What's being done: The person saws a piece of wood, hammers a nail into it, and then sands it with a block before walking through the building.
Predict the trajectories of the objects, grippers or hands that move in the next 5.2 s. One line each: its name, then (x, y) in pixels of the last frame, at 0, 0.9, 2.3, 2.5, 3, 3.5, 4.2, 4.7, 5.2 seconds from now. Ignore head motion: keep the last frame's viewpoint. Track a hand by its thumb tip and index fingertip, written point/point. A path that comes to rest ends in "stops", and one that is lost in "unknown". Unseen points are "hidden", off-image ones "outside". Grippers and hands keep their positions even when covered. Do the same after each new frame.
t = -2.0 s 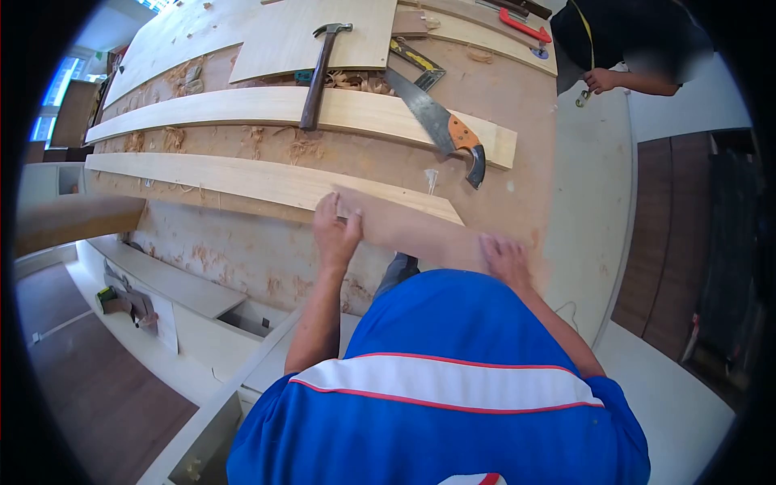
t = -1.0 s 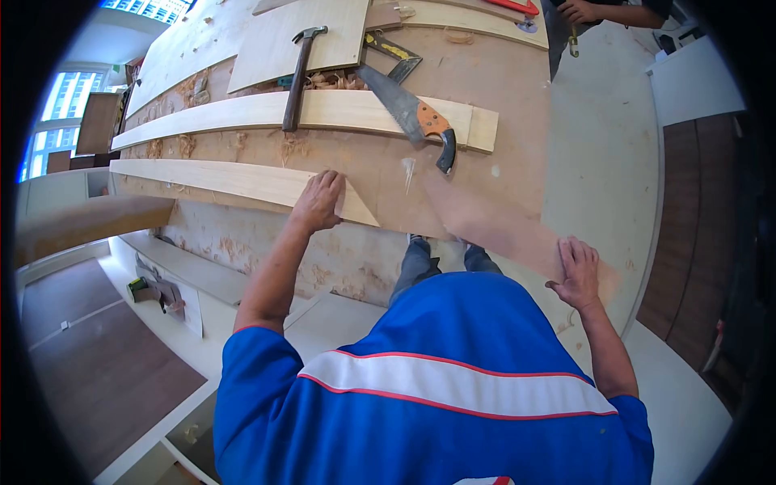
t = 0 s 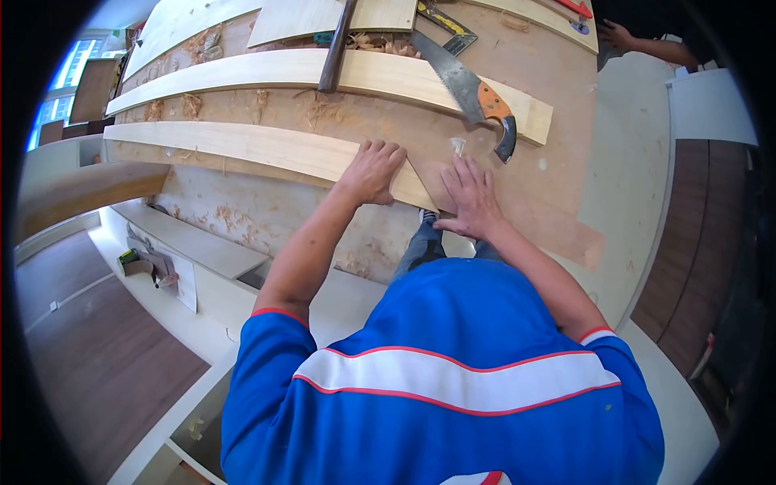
short brown plywood board with angled end: (512, 215) (530, 217) (552, 228) (555, 229) (547, 231) (544, 266) (557, 264) (562, 277) (511, 223)
long pale plank with angled end: (242, 142) (256, 132) (267, 138) stops
left hand: (388, 200)/(402, 153) (387, 180)/(399, 134) (472, 228)/(464, 186) (469, 244)/(473, 202) (506, 206)/(513, 206) (522, 216)/(539, 231) (559, 240)/(555, 249) (478, 238)/(471, 251) (399, 199)/(387, 181)
right hand: (440, 223)/(445, 171) (467, 218)/(471, 170) (497, 218)/(506, 182) (498, 218)/(507, 181) (530, 226)/(538, 179) (522, 250)/(546, 215) (562, 246)/(559, 221) (522, 268)/(532, 228) (448, 213)/(444, 177)

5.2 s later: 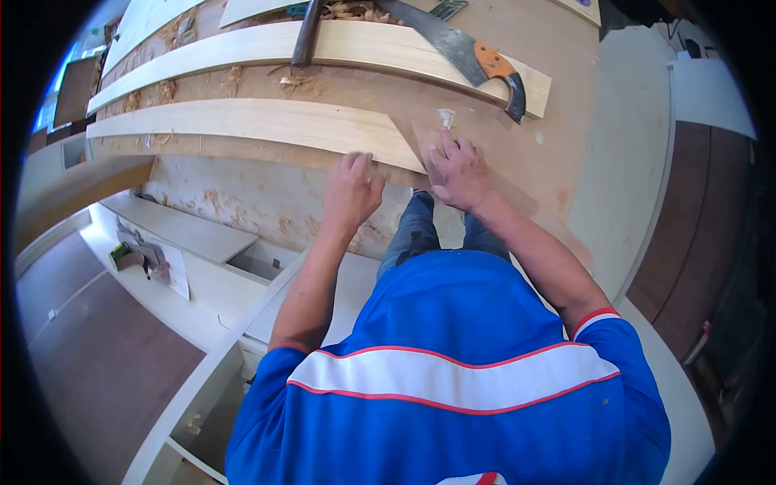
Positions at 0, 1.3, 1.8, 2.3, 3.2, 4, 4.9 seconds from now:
short brown plywood board with angled end: (507, 200) (506, 180) stops
left hand: (382, 176)/(369, 156) (372, 158)/(394, 112) (371, 156)/(392, 115) (370, 157)/(394, 115) (380, 154)/(387, 113) (381, 154)/(388, 115) (380, 154)/(387, 119)
right hand: (438, 189)/(433, 151) (442, 174)/(419, 136) (417, 178)/(418, 129) (412, 177)/(416, 131) (413, 176)/(419, 134) (419, 170)/(423, 131) (431, 178)/(431, 141)

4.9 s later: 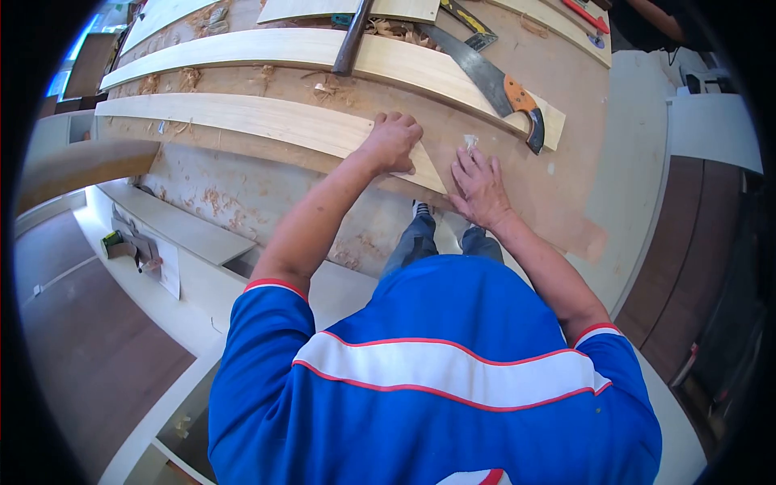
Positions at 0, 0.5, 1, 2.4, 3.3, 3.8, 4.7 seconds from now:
short brown plywood board with angled end: (519, 204) (512, 204) (501, 192) (487, 188) stops
long pale plank with angled end: (252, 115) (270, 122) stops
left hand: (407, 170)/(417, 139) (425, 156)/(416, 117) (473, 314)/(455, 310) (584, 311)/(573, 313) (639, 301)/(633, 304) (652, 288)/(645, 291) (644, 282)/(632, 289)
right hand: (453, 198)/(456, 164) (470, 197)/(460, 173) (562, 229)/(561, 204) (642, 235)/(638, 226) (665, 241)/(662, 231) (669, 264)/(662, 247) (653, 234)/(648, 218)

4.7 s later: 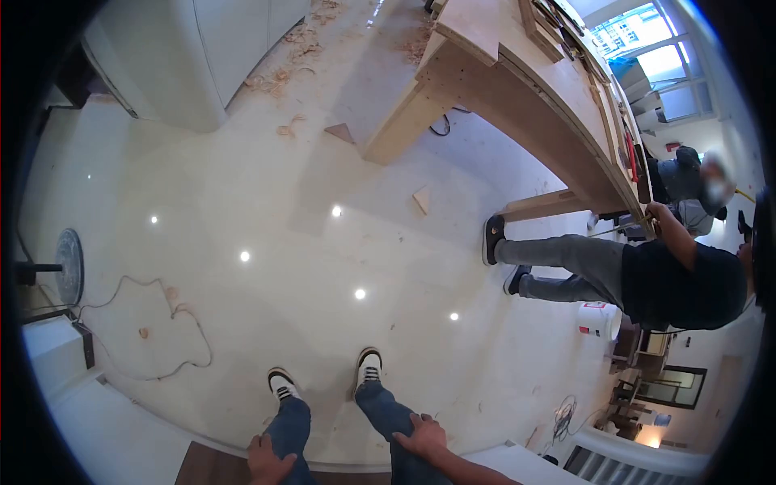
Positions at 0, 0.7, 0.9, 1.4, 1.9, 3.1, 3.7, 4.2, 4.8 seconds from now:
short brown plywood board with angled end: (473, 24) (473, 24) (473, 24) (473, 24) (473, 24) (473, 24) (473, 24) (472, 10) outside
left hand: (295, 457)/(267, 435) (285, 437)/(267, 417) (282, 439)/(265, 419) (278, 437)/(261, 415) (276, 437)/(258, 416) (208, 390)/(198, 385) (140, 355)/(138, 353) (210, 44)/(202, 55) outside
right hand: (395, 435)/(414, 416) (409, 418)/(427, 400) (407, 418)/(425, 399) (404, 418)/(423, 398) (400, 418)/(418, 398) (432, 438)/(443, 421) (516, 58)/(534, 54) outside outside

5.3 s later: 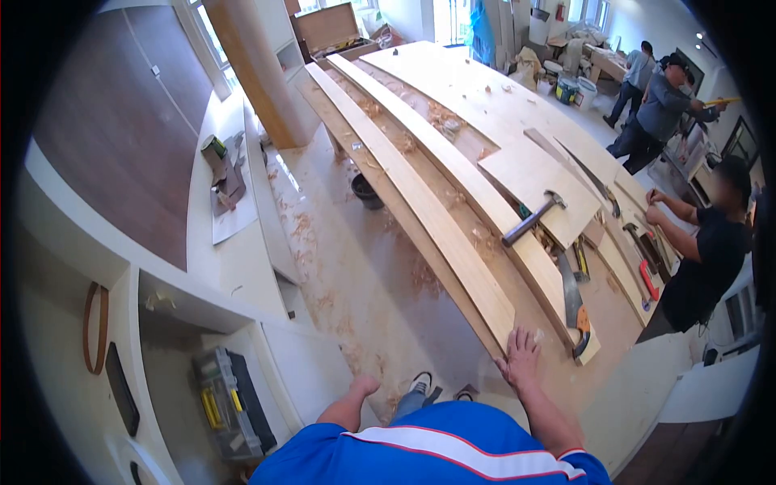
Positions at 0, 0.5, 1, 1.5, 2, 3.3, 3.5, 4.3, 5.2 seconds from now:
left hand: (377, 384)/(374, 384) (390, 379)/(386, 376) (379, 369)/(371, 366) (406, 388)/(399, 381) (393, 413)/(384, 413) outside outside outside outside
right hand: (495, 360)/(515, 332) (489, 370)/(512, 346) (492, 372)/(510, 345) (491, 374)/(511, 343) (493, 375)/(512, 340) (511, 478)/(512, 466) (507, 475)/(507, 462) outside/(455, 484) outside

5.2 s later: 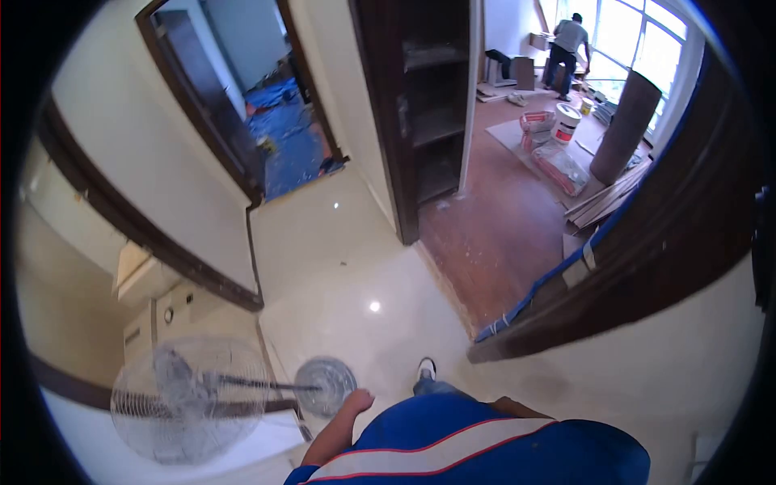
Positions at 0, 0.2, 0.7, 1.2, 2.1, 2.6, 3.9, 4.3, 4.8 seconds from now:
left hand: (374, 396)/(368, 396) (347, 383)/(344, 384) (352, 318)/(350, 322) (408, 208)/(403, 212) (458, 178)/(450, 183) (486, 141)/(482, 145) (462, 97)/(459, 101) (467, 77)/(464, 80) (481, 73)/(477, 75)
right hand: (481, 408)/(487, 410) (473, 384)/(474, 384) (474, 342)/(473, 349) (483, 297)/(481, 307) (534, 221)/(537, 232) (548, 192)/(551, 202) (524, 121)/(523, 124) (527, 110)/(529, 115) (529, 88)/(531, 91)

